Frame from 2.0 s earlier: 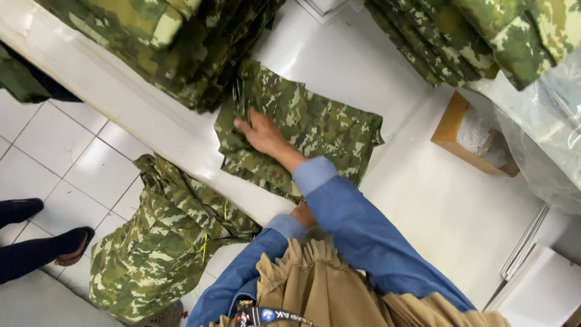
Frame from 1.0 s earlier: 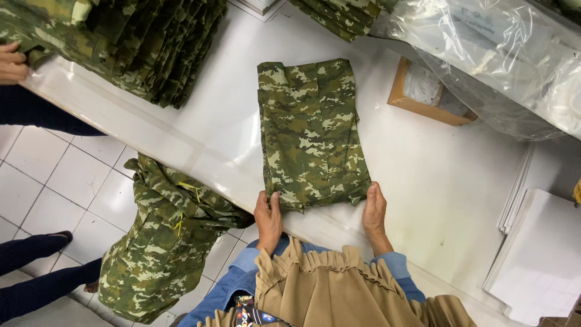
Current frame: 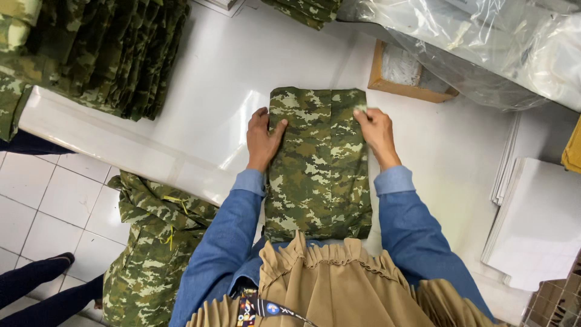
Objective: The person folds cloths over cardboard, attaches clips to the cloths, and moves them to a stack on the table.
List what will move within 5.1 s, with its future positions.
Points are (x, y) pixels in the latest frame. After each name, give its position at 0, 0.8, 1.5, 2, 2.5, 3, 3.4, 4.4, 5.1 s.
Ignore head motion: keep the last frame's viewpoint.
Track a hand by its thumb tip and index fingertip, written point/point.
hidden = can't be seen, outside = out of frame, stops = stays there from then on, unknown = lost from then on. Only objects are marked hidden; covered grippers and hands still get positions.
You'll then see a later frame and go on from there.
folded camouflage shirt: (319, 163) (322, 156) (322, 148) (325, 153) (326, 155) (334, 162) (336, 167) (330, 171) (329, 171)
left hand: (285, 125)/(274, 122) (277, 109)/(279, 116) (281, 144)/(283, 150) (311, 141)/(291, 134) (310, 142)/(295, 143) (314, 115)/(306, 111) (344, 127)/(303, 145) (297, 120)/(293, 129) (299, 129)/(295, 120)
right hand: (358, 116)/(358, 129) (360, 95)/(363, 104) (322, 136)/(329, 104) (312, 149)/(320, 114) (313, 154)/(311, 104) (337, 161)/(350, 158) (338, 149)/(362, 144) (316, 124)/(326, 133) (306, 131)/(310, 131)

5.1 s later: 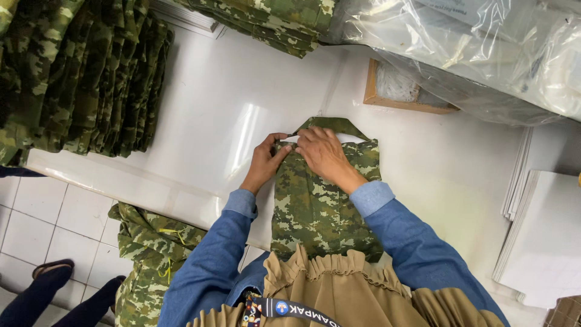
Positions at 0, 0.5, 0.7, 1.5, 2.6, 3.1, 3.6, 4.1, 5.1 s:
left hand: (291, 153)/(287, 143) (292, 153)/(285, 155) (289, 151)/(285, 155) (283, 151)/(284, 149) (286, 148)/(284, 148) (285, 147)/(283, 148) (293, 140)/(285, 132) (308, 143)/(308, 138) (360, 158)/(357, 144)
right hand: (299, 154)/(304, 154) (297, 149)/(301, 150) (355, 111)/(356, 111) (387, 86)/(385, 86) (286, 142)/(285, 141) (287, 148)/(285, 149) (315, 132)/(323, 111) (328, 140)/(331, 122) (371, 155)/(368, 147)

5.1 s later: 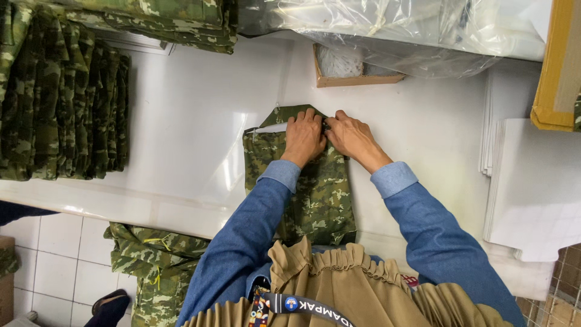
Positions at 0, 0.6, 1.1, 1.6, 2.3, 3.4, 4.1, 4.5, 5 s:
folded camouflage shirt: (307, 180) (302, 181) (301, 181) (298, 183) (298, 183) (297, 184) (285, 176) (249, 169) (259, 166)
small clear plastic clip: (253, 134) (253, 134) (253, 134) (253, 134) (253, 134) (253, 134) (231, 140) hidden hidden
small clear plastic clip: hidden hidden hidden hidden (317, 121) (317, 131) (306, 114) hidden hidden
left hand: (324, 140)/(318, 127) (317, 143)/(311, 128) (324, 140)/(314, 137) (320, 131)/(309, 136) (320, 130)/(319, 131) (319, 131)/(317, 132) (251, 219)/(251, 221) (250, 230)/(260, 236) (206, 93)/(202, 103)
right hand: (332, 135)/(329, 128) (324, 136)/(323, 131) (322, 132)/(321, 131) (331, 58)/(336, 60) (315, 123)/(315, 116) (316, 129)/(314, 127) (315, 181)/(317, 177) (235, 227)/(225, 202) (260, 167)/(269, 169)

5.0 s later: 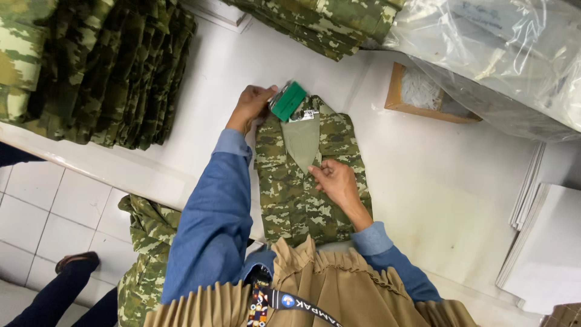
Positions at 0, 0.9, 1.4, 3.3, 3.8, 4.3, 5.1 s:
folded camouflage shirt: (310, 174) (314, 179) (312, 174) outside outside outside hidden
left hand: (278, 89)/(263, 94) (292, 168)/(291, 153) (277, 174)/(267, 152) unknown
right hand: (314, 177)/(319, 180) (316, 176)/(326, 186) (303, 157)/(296, 150) unknown

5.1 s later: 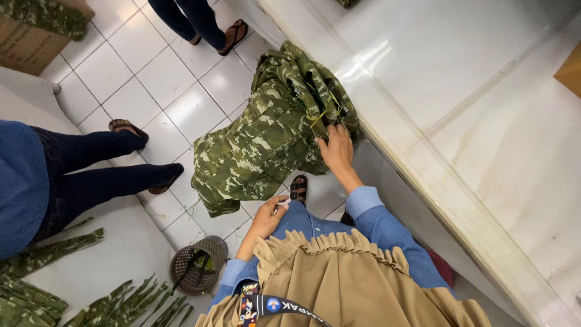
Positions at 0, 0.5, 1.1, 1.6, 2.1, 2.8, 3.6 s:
camouflage shirt with green tag: (254, 150) (251, 148) (268, 149) (522, 239) (477, 190) (469, 199) (460, 199)
yellow ribbon strip: (314, 121) (294, 126) (258, 137) (566, 267) outside outside hidden
left hand: (288, 209)/(290, 200) (269, 158)/(271, 150) (251, 96)/(247, 56) (450, 163)/(441, 157) (511, 167)/(527, 146) (495, 168)/(506, 147) (474, 134)/(486, 107)
right hand: (318, 142)/(329, 133) (306, 143)/(315, 132) (327, 147)/(323, 166) outside (569, 192)/(577, 180) outside outside

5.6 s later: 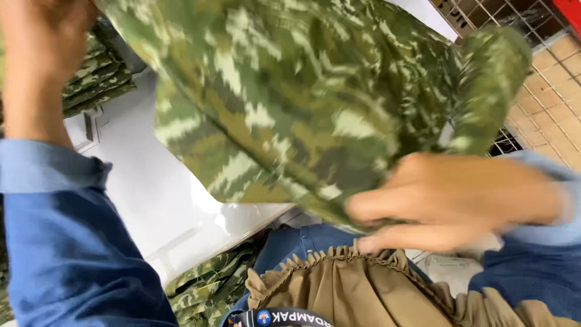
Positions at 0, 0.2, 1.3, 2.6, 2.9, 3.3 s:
camouflage shirt with green tag: (309, 100) (285, 121) (278, 145) (271, 136) stops
left hand: (91, 36)/(105, 50) (123, 115)/(131, 102) (257, 144)/(243, 130) (244, 140)/(230, 131) (244, 150)/(228, 140) (242, 144)/(226, 135)
right hand: (368, 244)/(385, 233) (270, 249)/(268, 243) (340, 55)/(350, 43) (317, 96)/(316, 77) (344, 89)/(349, 75) (363, 119)/(366, 101)

